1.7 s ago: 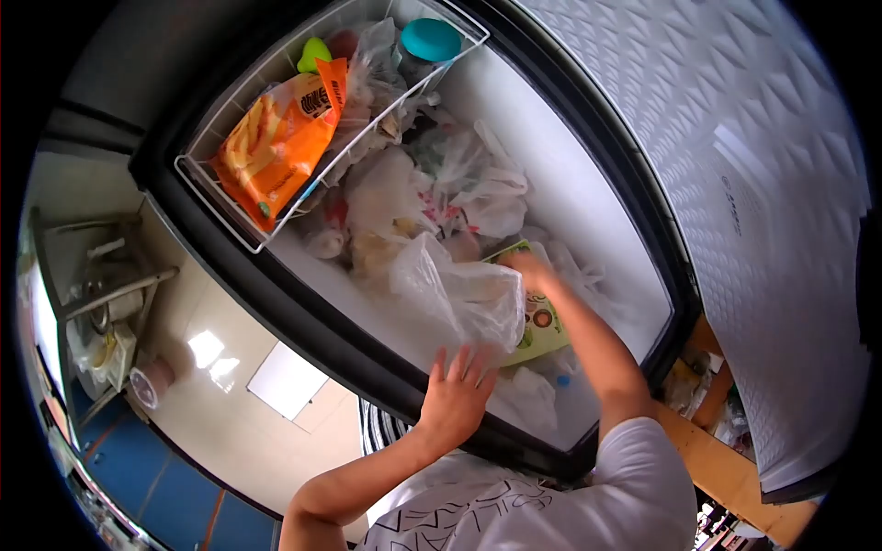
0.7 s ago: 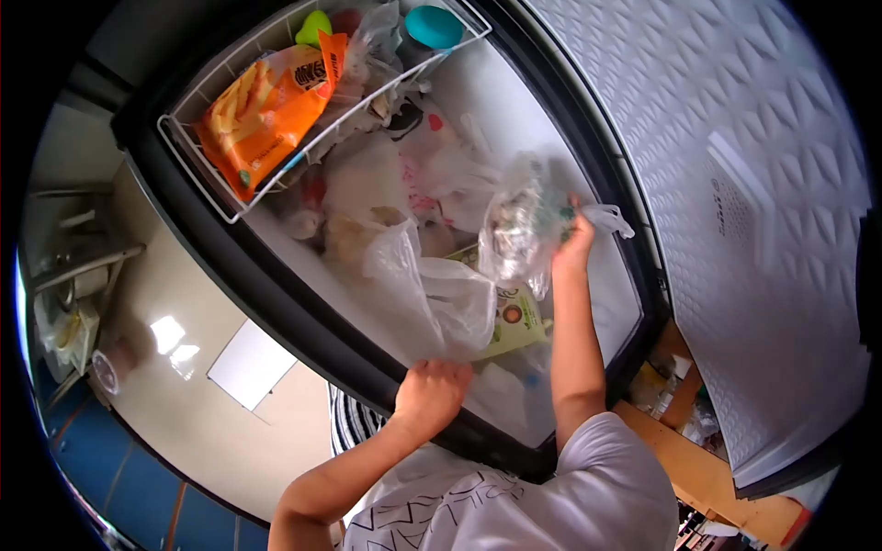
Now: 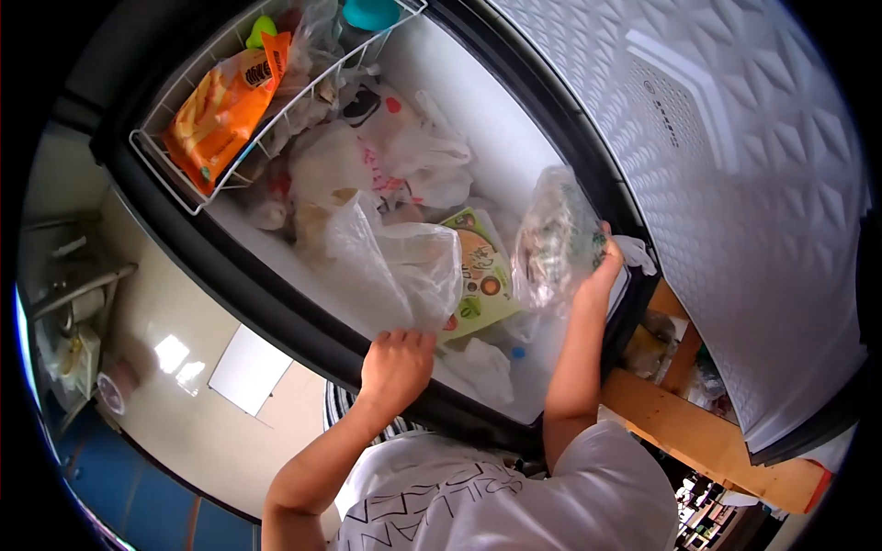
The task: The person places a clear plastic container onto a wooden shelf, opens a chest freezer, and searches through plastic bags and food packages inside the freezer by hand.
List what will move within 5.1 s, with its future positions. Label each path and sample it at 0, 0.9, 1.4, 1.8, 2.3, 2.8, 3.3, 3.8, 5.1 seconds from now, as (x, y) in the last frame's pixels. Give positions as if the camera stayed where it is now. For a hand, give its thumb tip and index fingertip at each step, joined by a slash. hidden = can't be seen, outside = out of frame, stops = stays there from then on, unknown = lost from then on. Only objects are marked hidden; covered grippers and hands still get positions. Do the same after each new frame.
clear bag of frozen food with green print: (557, 245) (545, 255) (524, 236) stops
white plastic bag of pale food: (375, 256) (375, 256) (341, 255) (397, 279) (424, 303) (420, 297) stops
right hand: (597, 235)/(596, 223) (543, 239)/(558, 229) (360, 298)/(335, 276) (422, 310)/(406, 293) (420, 290)/(407, 278) (441, 178)/(446, 167) (432, 214)/(426, 194) (437, 208)/(436, 204) (519, 206)/(490, 192)

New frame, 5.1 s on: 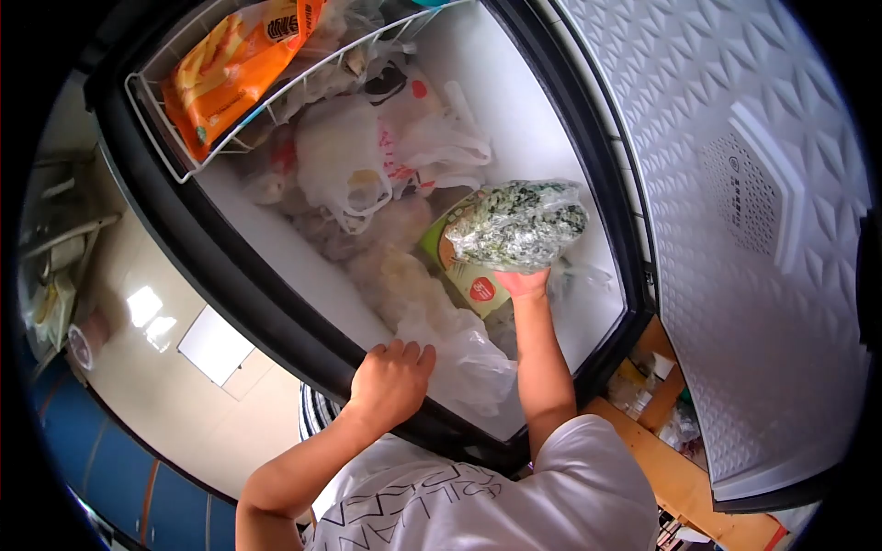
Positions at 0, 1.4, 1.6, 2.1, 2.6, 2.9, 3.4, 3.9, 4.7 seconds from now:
white plastic bag of pale food: (425, 311) (425, 311) (403, 307) (416, 323) (413, 310) (435, 309) (431, 138) (424, 156) (424, 156)
clear bag of chopped greens: (517, 225) (468, 194) (468, 194) (468, 194) (468, 194) (468, 194) hidden hidden hidden
translucent bag of pink meat: (400, 223) (400, 223) (400, 223) (400, 223) (400, 223) (400, 223) (400, 223) (400, 223) (391, 255)
left hand: (417, 374)/(420, 363) (426, 368)/(436, 343) (452, 376)/(457, 358) (491, 424)/(496, 415) (497, 416)/(502, 408) (492, 406)/(498, 397) (416, 385)/(424, 375) (416, 386)/(424, 377) (411, 379)/(420, 373)
right hand: (540, 227)/(511, 206) (387, 233)/(378, 218) (386, 238)/(381, 228) (403, 243)/(395, 239) (424, 337)/(431, 298) (451, 294)/(440, 279) (462, 114)/(460, 98) (392, 275)/(404, 252) (391, 287)/(392, 277)

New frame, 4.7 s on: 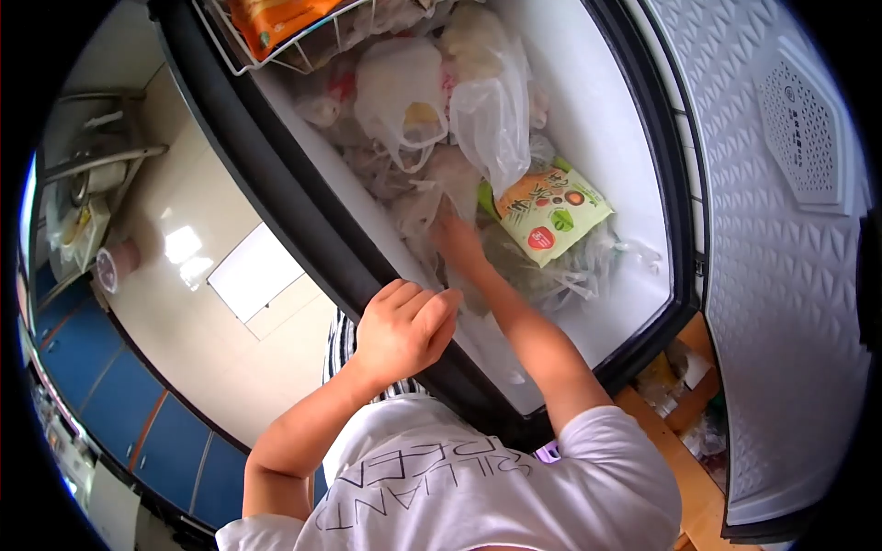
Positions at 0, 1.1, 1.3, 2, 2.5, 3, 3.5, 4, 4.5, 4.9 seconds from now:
right hand: (436, 229)/(439, 220) (441, 223)/(428, 210) (441, 241)/(423, 224) (444, 181)/(449, 171) (439, 157)/(444, 150) (434, 159)/(438, 151) (454, 184)/(455, 170) (464, 176)/(460, 153) (447, 218)/(446, 212) (515, 231)/(518, 233)

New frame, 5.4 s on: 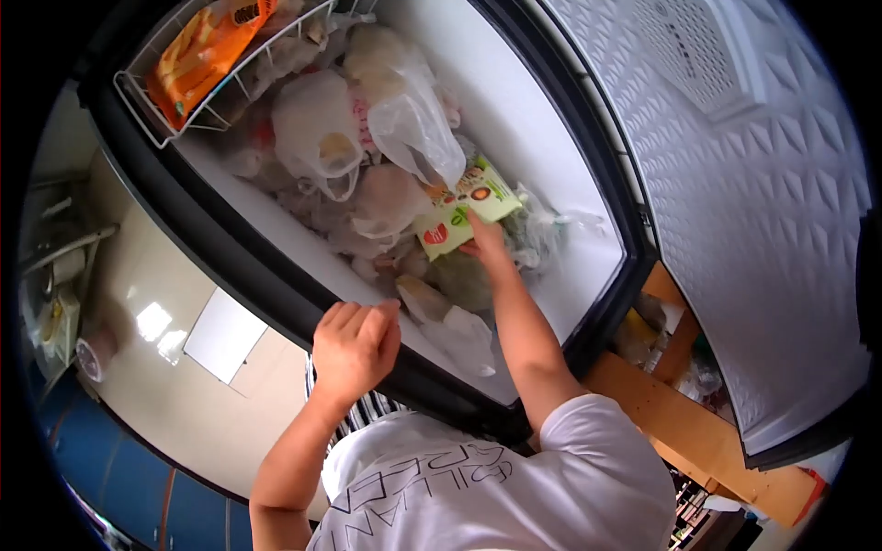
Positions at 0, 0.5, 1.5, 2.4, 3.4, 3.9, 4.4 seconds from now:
green pancake package: (464, 208) (582, 328) (539, 305) (502, 311) stops
white plastic bag of pale food: (402, 102) (402, 102) (402, 102) (408, 92) (481, 194) (444, 155) (444, 155)
white plastic bag with red print: hidden hidden (351, 118) (351, 118) (351, 118) (388, 107) (418, 134)
right hand: (468, 209)/(467, 217) (606, 327)/(601, 316) (567, 262)/(583, 244) (473, 103)/(480, 84) (529, 213)/(532, 176) (392, 121)/(373, 94) (419, 181)/(413, 169)

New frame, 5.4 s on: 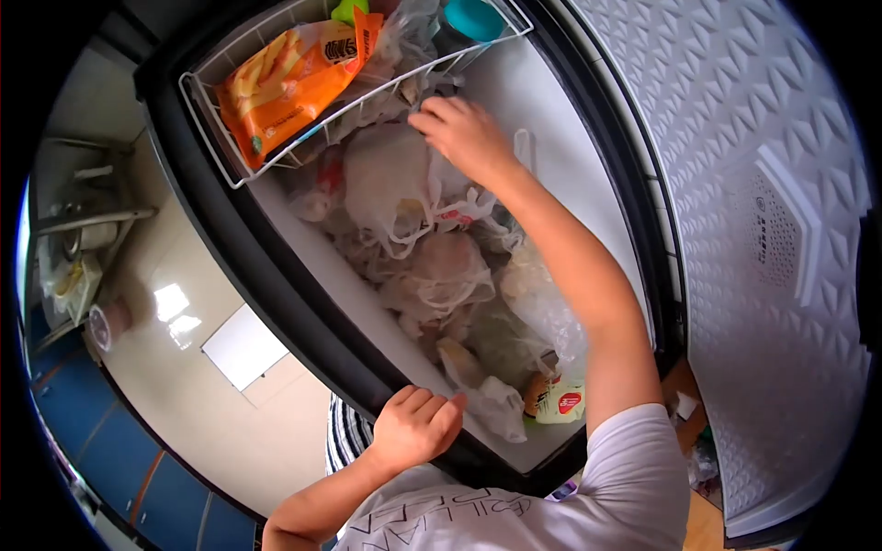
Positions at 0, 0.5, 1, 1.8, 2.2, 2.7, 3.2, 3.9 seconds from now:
white plastic bag with yellow food: (389, 182) (389, 182) (391, 182) (472, 155) (434, 162) stops
orange food package: (294, 85) (294, 85) (294, 85) (294, 85) (294, 85) (290, 27) outside (302, 92)
right hand: (437, 132)/(428, 120) (469, 197)/(478, 172) (417, 201)/(426, 171) (494, 163)/(496, 153) (430, 102)/(428, 63) outside outside (467, 119)/(456, 94)

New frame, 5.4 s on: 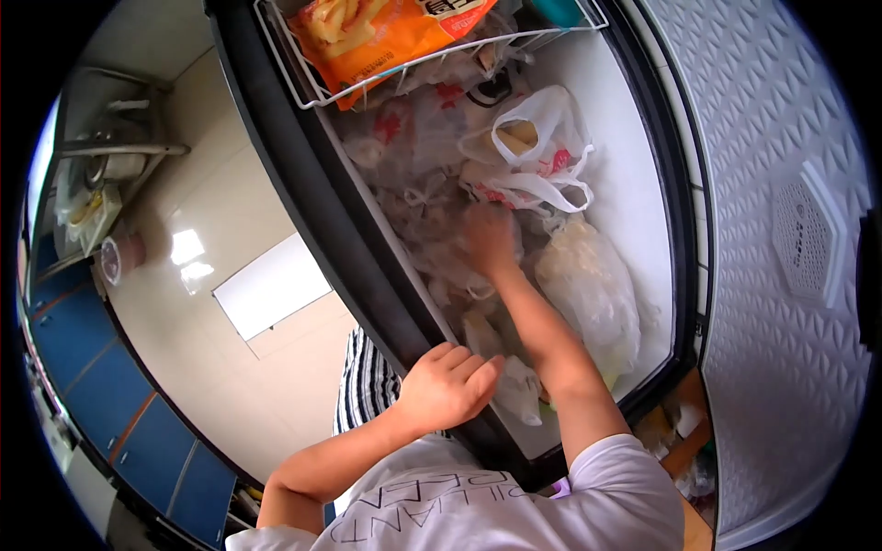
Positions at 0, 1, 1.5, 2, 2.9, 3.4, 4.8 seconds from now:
knotted clear bag of meat: (420, 207) (454, 184) (506, 124) (493, 125) (497, 113) stops
right hand: (462, 246)/(470, 227) (481, 157)/(490, 158) (546, 92)/(549, 96) (513, 104)/(516, 93) (415, 239)/(415, 232) (418, 202)/(420, 193) (482, 269)/(486, 245)

